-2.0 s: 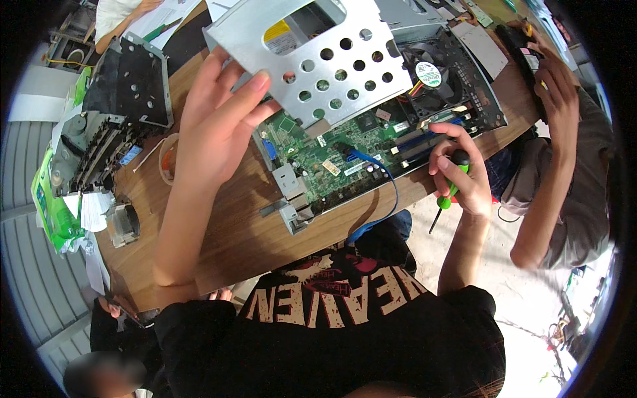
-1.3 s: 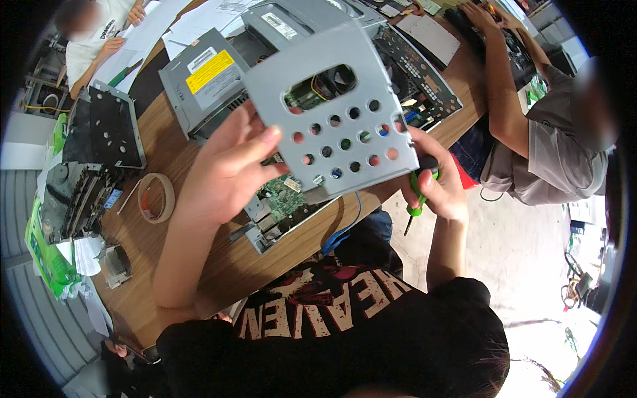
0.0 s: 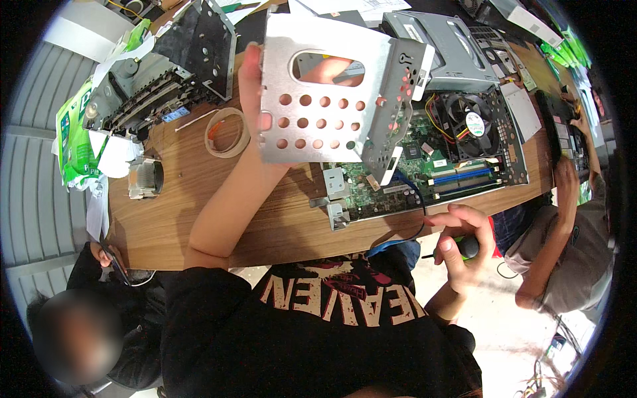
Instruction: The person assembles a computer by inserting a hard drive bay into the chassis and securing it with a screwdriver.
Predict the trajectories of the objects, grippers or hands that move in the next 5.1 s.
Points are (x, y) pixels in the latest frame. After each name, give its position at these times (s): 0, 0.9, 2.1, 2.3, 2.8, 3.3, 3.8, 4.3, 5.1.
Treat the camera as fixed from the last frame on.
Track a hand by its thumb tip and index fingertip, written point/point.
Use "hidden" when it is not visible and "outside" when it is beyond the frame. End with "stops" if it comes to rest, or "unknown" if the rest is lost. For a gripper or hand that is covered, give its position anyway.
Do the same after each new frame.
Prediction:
perforated metal hard drive bay: (328, 95) (315, 8) (455, 121) (452, 121) (467, 131) (471, 140) (495, 92) (517, 98) (516, 104)
green and black screwdriver: (453, 251) (459, 254) (468, 266) (466, 266) (463, 274) (455, 277) (452, 281) (450, 262) (478, 235)
left hand: (237, 48)/(336, 24) outside (501, 97)/(464, 76) (492, 94)/(463, 71) (478, 162)/(476, 96) (466, 174)/(488, 133) (496, 95)/(471, 84) (483, 112)/(474, 104) (503, 96)/(484, 80)
right hand: (438, 240)/(452, 209) (452, 234)/(457, 212) (453, 253)/(458, 235) (452, 255)/(457, 238) (448, 263)/(453, 246) (441, 265)/(446, 250) (446, 263)/(450, 249) (444, 241)/(447, 226) (492, 207)/(491, 202)

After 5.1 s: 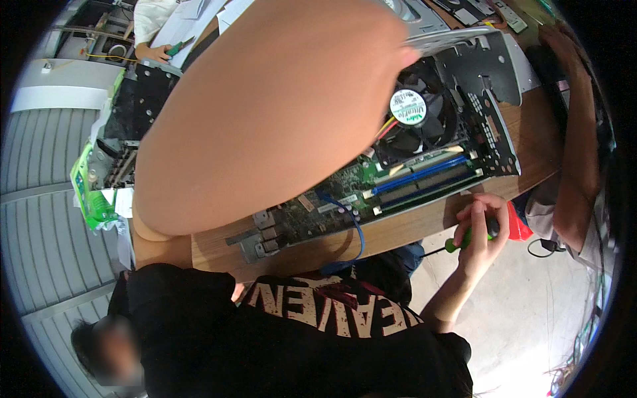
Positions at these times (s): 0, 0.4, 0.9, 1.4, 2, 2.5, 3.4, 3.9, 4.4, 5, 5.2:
perforated metal hard drive bay: (463, 55) (108, 89) (166, 105) (200, 96) (198, 98) (198, 98) (198, 98) (198, 98) (198, 98) (198, 98) hidden
green and black screwdriver: (462, 240) (461, 241) (465, 240) (468, 238) (481, 234) (479, 235) (475, 228) (460, 231) (455, 231) (456, 236) (471, 238)
left hand: (397, 57)/(353, 49) (68, 107)/(87, 97) (151, 135)/(150, 126) (194, 133)/(191, 115) (205, 202)/(201, 197) (222, 183)/(221, 176) (206, 176)/(205, 168) (232, 189)/(225, 180) (234, 189)/(229, 183) (232, 187)/(234, 182) (235, 190)/(228, 180)
right hand: (479, 201)/(479, 194) (482, 205)/(481, 199) (491, 200)/(487, 193) (495, 196)/(491, 195) (505, 189)/(501, 190) (506, 190)/(502, 188) (499, 185)/(495, 185) (487, 188)/(483, 189) (486, 197)/(483, 195) (476, 200)/(473, 202) (474, 216)/(474, 212)

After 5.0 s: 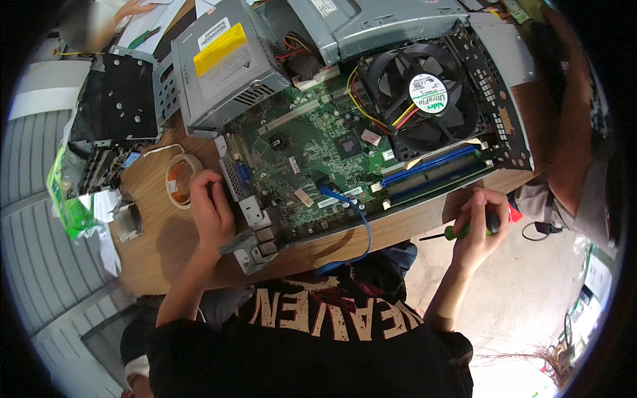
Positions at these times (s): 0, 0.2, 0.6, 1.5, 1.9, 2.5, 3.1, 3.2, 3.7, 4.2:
green and black screwdriver: (459, 231) (474, 232) (539, 220) (518, 227) (518, 208) (514, 214) (514, 198) (515, 195) (517, 192) (486, 198)
small metal screw: hidden hidden hidden hidden hidden hidden (496, 18) (519, 42) (563, 108) hidden
left hand: (211, 185)/(213, 178) (215, 187)/(206, 176) (218, 199)/(194, 184) (204, 192)/(185, 169) (201, 193)/(184, 169) (186, 185)/(174, 167) (494, 25)/(500, 4) (546, 88)/(538, 82) (564, 94)/(563, 100) (518, 99)/(475, 67)
right hand: (480, 193)/(476, 195) (477, 210)/(476, 206) (534, 257)/(550, 190) (540, 246)/(555, 199) (517, 215)/(535, 181) (527, 212)/(523, 178) (503, 187)/(512, 170) (505, 185)/(514, 167) (507, 184)/(516, 165) (498, 185)/(504, 165)

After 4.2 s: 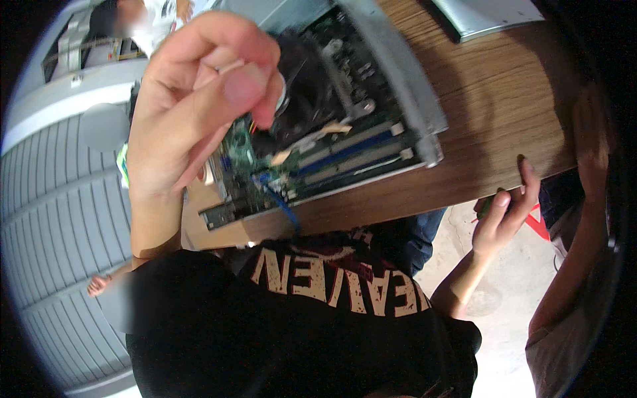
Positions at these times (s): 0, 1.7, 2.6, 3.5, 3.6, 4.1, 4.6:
green and black screwdriver: (487, 207) (431, 265) (319, 293) (304, 266) (304, 266) (292, 245) (334, 242)
left hand: (247, 88)/(247, 65) (414, 256)/(405, 253) (321, 273)/(314, 269) (280, 253)/(273, 249) unknown
right hand: (504, 191)/(524, 163) (482, 250)/(482, 219) (292, 315)/(277, 297) (265, 299)/(259, 283) (266, 298)/(259, 283) (264, 283)/(255, 274) (327, 269)/(326, 252)

